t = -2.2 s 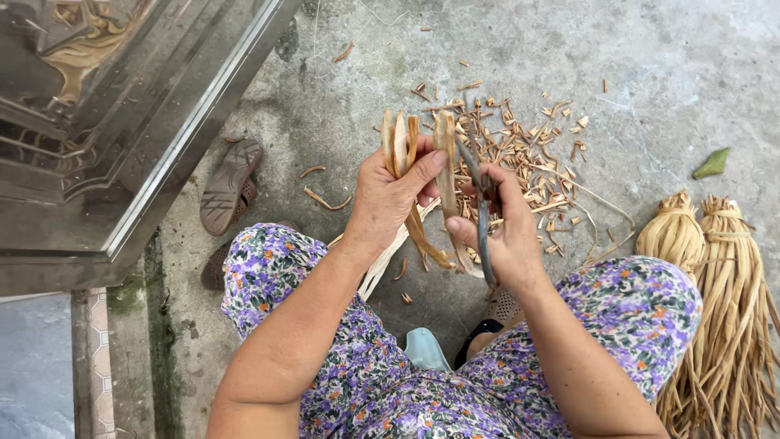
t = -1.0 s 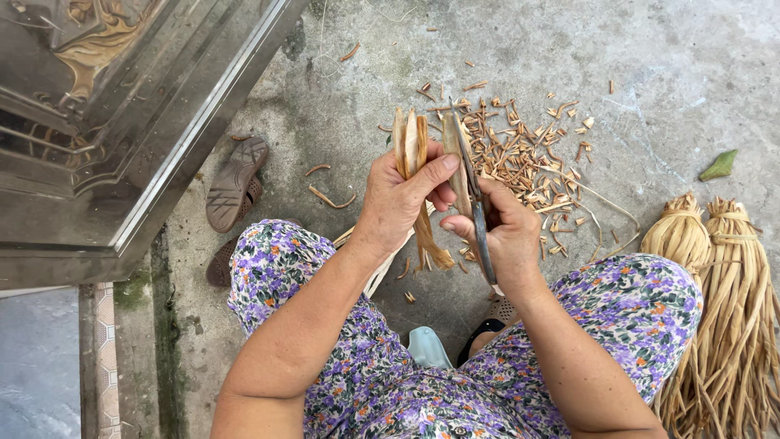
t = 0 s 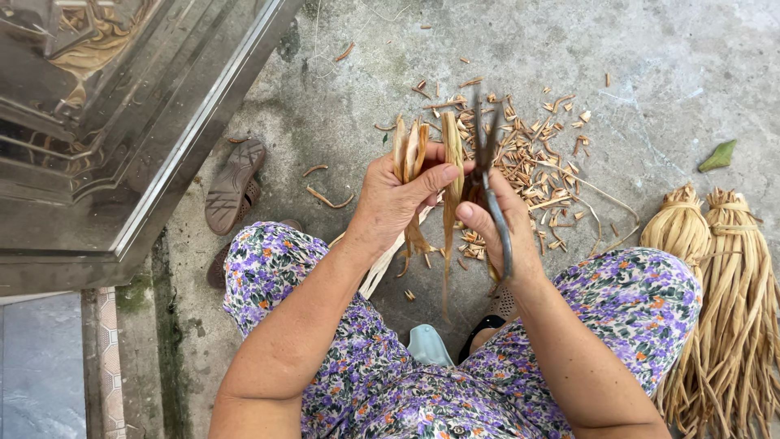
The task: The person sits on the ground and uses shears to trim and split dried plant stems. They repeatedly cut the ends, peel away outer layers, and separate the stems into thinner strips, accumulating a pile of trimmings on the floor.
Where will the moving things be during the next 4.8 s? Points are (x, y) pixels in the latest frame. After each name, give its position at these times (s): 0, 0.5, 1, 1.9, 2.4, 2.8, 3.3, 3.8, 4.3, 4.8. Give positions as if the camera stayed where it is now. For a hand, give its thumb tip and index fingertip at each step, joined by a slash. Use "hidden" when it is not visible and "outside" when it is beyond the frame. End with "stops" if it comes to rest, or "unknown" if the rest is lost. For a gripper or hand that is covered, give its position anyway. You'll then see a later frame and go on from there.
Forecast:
large metal shears: (485, 173) (468, 190) (468, 188) (483, 198) (452, 217) (456, 212) (497, 131) (552, 119) (572, 127) (468, 194)
handful of dried stem strips: (408, 173) (404, 172) (406, 173) (223, 164) (234, 176) (270, 172) (422, 168) (434, 193) (441, 192) (407, 167)
single dried stem: (452, 189) (448, 196) (446, 197) (292, 145) (257, 191) hidden hidden hidden hidden hidden
single dried stem: hidden hidden hidden hidden hidden hidden (415, 202) (456, 213) (472, 220) (444, 196)
left hand: (451, 170)/(456, 158) (447, 169)/(442, 161) (448, 170)/(443, 164) (220, 118)/(243, 125) (255, 145)/(262, 147) (313, 153)/(309, 147) (451, 180)/(438, 155) (472, 208)/(469, 199) (479, 194)/(476, 190) (438, 156)/(432, 152)
right hand: (457, 208)/(463, 174) (447, 221)/(452, 184) (450, 221)/(452, 195) (458, 208)/(471, 198) (429, 224)/(447, 218) (436, 218)/(453, 208) (455, 163)/(477, 136) (492, 157)/(525, 117) (512, 158)/(534, 127) (440, 228)/(461, 180)

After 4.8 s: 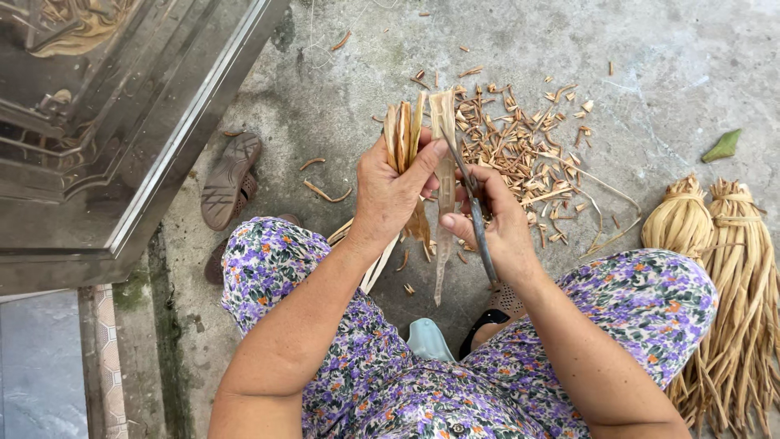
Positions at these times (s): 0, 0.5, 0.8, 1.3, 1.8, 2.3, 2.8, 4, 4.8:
large metal shears: (469, 187) (467, 183) (473, 181) (497, 171) (494, 169) (469, 189) (467, 189) (515, 162) (457, 188)
handful of dried stem strips: (406, 159) (408, 162) (414, 166) (414, 165) (410, 169) (405, 168) (406, 166) (254, 138) (217, 168)
single dried stem: (445, 189) (449, 193) (453, 199) (449, 195) (457, 210) (451, 192) (452, 199) (325, 145) hidden
left hand: (438, 147)/(432, 143) (442, 148)/(437, 141) (447, 157)/(443, 151) (449, 156)/(446, 148) (450, 161)/(453, 155) (444, 154)/(439, 147) (443, 152)/(437, 147) (269, 98)/(280, 100) (254, 137)/(246, 138)
right hand: (441, 221)/(462, 172) (439, 217)/(455, 181) (445, 214)/(460, 181) (452, 203)/(468, 170) (470, 206)/(455, 179) (444, 219)/(454, 180) (443, 215)/(450, 192) (484, 168)/(496, 152) (435, 187)/(451, 183)

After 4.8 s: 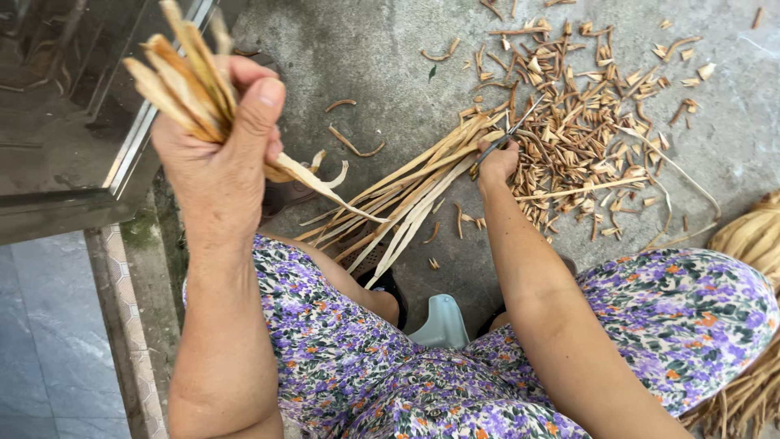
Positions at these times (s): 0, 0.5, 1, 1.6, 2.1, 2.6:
large metal shears: (506, 137) (561, 46) (668, 100) outside (695, 127) outside
handful of dried stem strips: (219, 122) (418, 98) (496, 154) (497, 162) (505, 145) (406, 98)
single dried stem: hidden (477, 90) (530, 170) (535, 175) (551, 154) (496, 55)
left hand: (271, 81)/(260, 78) (447, 121)/(422, 93) (546, 167)/(547, 127) (549, 184)/(542, 171) (559, 149)/(556, 131) (437, 35)/(444, 42)
right hand: (480, 132)/(499, 129) (497, 77)/(524, 56) (562, 147)/(633, 90) (699, 130)/(776, 92) (597, 146)/(642, 108) (691, 114)/(735, 85)

